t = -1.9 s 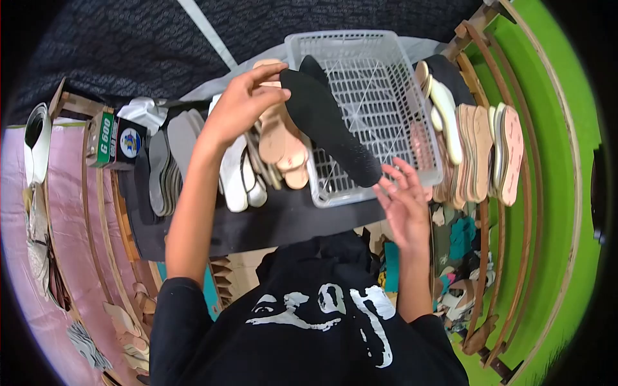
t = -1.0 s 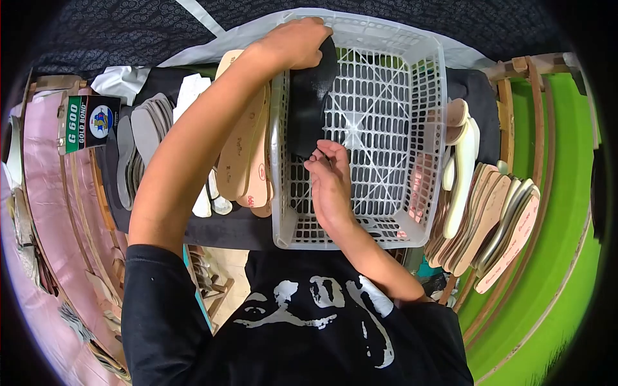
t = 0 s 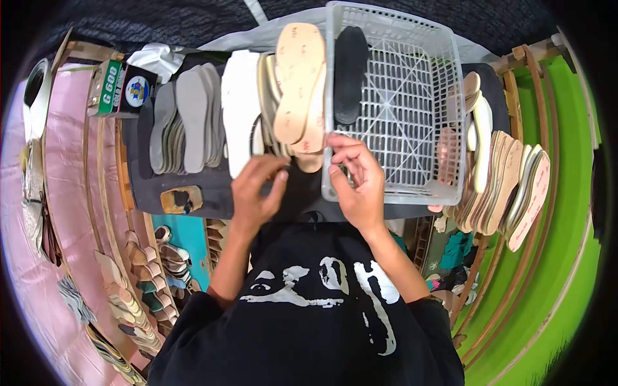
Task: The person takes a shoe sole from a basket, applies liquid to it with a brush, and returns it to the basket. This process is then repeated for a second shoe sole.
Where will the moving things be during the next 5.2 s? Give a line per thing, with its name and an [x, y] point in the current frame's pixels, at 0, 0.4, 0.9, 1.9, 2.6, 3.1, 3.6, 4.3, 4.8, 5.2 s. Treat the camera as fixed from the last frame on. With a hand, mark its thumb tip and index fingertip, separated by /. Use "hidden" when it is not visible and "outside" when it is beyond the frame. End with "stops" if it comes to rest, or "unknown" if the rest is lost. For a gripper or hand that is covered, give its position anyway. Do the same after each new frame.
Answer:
black shoe sole: [146, 140] [146, 140] [146, 140] [151, 141] [148, 153] [192, 213] [263, 197] [248, 198] [259, 199] [259, 199]
blue-handled brush: [186, 205] [186, 205] [186, 205] [186, 205] [186, 205] [186, 205] [186, 205] [186, 205] [182, 203] [168, 216]
left hand: [283, 170]/[284, 159] [261, 216]/[257, 192] [235, 239]/[231, 220] [149, 179]/[130, 159] [116, 165]/[132, 157] [117, 218]/[128, 226] [193, 215]/[221, 216] [179, 228]/[184, 218] [178, 216]/[163, 190] [179, 216]/[167, 192]
right hand: [331, 167]/[334, 160] [269, 207]/[267, 197] [250, 227]/[244, 215] [147, 189]/[148, 167] [132, 186]/[139, 169] [206, 233]/[205, 217] [294, 204]/[294, 195] [235, 216]/[234, 204] [179, 208]/[179, 202] [165, 218]/[165, 212]

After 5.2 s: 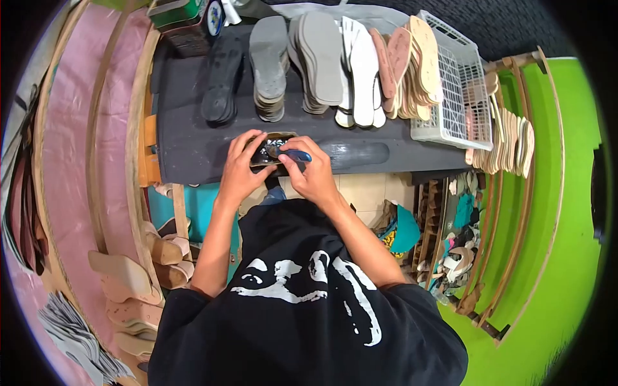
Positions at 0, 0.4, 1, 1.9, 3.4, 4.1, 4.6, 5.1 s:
blue-handled brush: [290, 154] [366, 155] [381, 153] [389, 155] [403, 162] [383, 166] [392, 164] [411, 153]
left hand: [271, 169]/[265, 133] [292, 168]/[294, 142] [329, 174]/[327, 142] [317, 177]/[320, 158] [318, 175]/[322, 163] stops
right hand: [283, 158]/[285, 149] [363, 151]/[362, 148] [374, 151]/[376, 150] [383, 152]/[383, 151] [396, 158]/[397, 156] [375, 163]/[377, 162] [383, 161]/[387, 159] [404, 151]/[408, 151]

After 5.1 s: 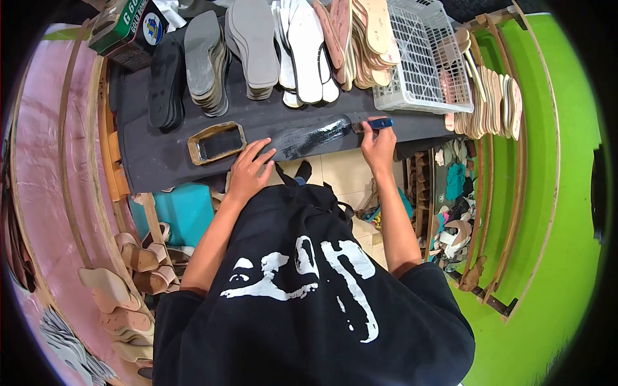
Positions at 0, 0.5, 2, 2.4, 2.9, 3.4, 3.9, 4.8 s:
blue-handled brush: [373, 124] [371, 129] [360, 104] [360, 111] [342, 123] [312, 137] [297, 136] [301, 124]
right hand: [365, 123]/[369, 122] [362, 126]/[366, 125] [346, 105]/[350, 105] [348, 111]/[353, 110] [335, 122]/[339, 121] [309, 135]/[314, 132] [293, 134]/[298, 132] [290, 130]/[294, 128]

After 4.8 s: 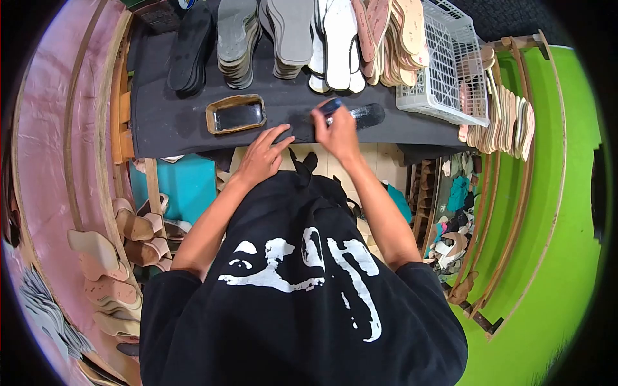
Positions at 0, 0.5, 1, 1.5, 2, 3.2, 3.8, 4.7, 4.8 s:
blue-handled brush: [326, 108] [309, 129] [319, 112] [311, 125] [306, 137] [330, 119] [321, 125] [340, 146] [353, 145]
left hand: [277, 154]/[294, 137] [280, 152]/[283, 138] [281, 151]/[277, 142] [279, 149]/[277, 141] [279, 149]/[278, 141] [277, 154]/[291, 134] [274, 157]/[285, 144] stops
right hand: [314, 112]/[319, 110] [304, 126]/[309, 124] [305, 120]/[310, 117] [299, 130]/[304, 127] [298, 138]/[302, 134] [317, 121]/[322, 119] [308, 127]/[313, 127] [327, 138]/[332, 141] [339, 137]/[344, 140]

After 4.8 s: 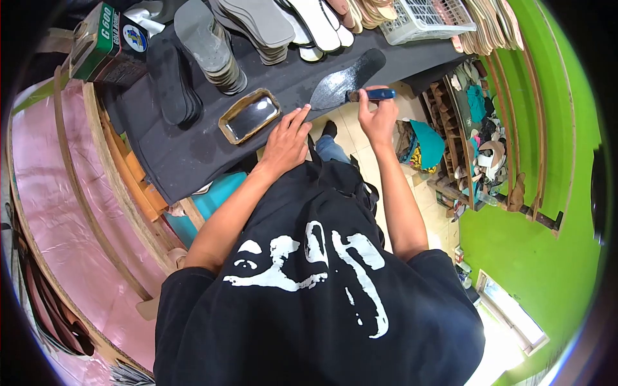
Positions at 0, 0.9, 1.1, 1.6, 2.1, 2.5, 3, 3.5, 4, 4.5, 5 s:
blue-handled brush: [372, 95] [356, 93] [350, 92] [327, 107] [345, 89] [393, 46] [375, 57] [339, 67] [331, 83] [326, 119] [378, 65]
left hand: [301, 143]/[307, 127] [301, 136]/[309, 119] [303, 132]/[311, 116] [305, 126]/[309, 118] [307, 124]/[310, 110] [306, 125]/[310, 110] [305, 127]/[310, 110] [302, 134]/[311, 112] [299, 134]/[305, 112] [302, 135]/[311, 108] [301, 133]/[310, 109]
right hand: [355, 93]/[361, 94] [356, 99]/[356, 88] [340, 94]/[343, 92] [334, 106]/[333, 98] [355, 86]/[354, 77] [381, 48]/[382, 49] [363, 54]/[365, 57] [330, 71]/[333, 70] [326, 87]/[327, 82] [334, 113]/[327, 107] [372, 66]/[373, 60]

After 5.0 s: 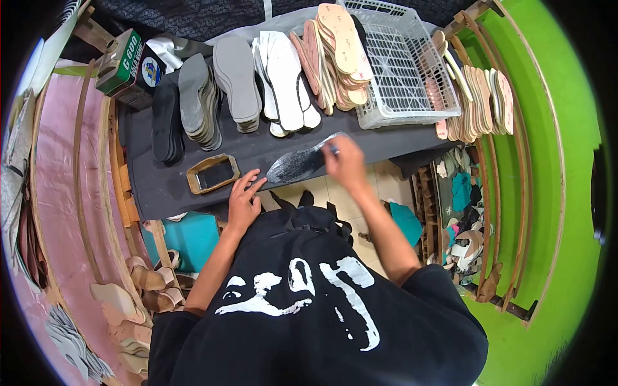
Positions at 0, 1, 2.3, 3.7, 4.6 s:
blue-handled brush: [333, 150] [346, 141] [326, 171] [359, 141] [281, 188]
left hand: [254, 199]/[265, 180] [264, 192]/[262, 179] [255, 204]/[264, 180] [265, 192]/[263, 180] [257, 198]/[262, 179]
right hand: [328, 151]/[329, 145] [335, 142]/[337, 143] [316, 170]/[320, 169] [349, 143]/[350, 141] [285, 186]/[282, 178]

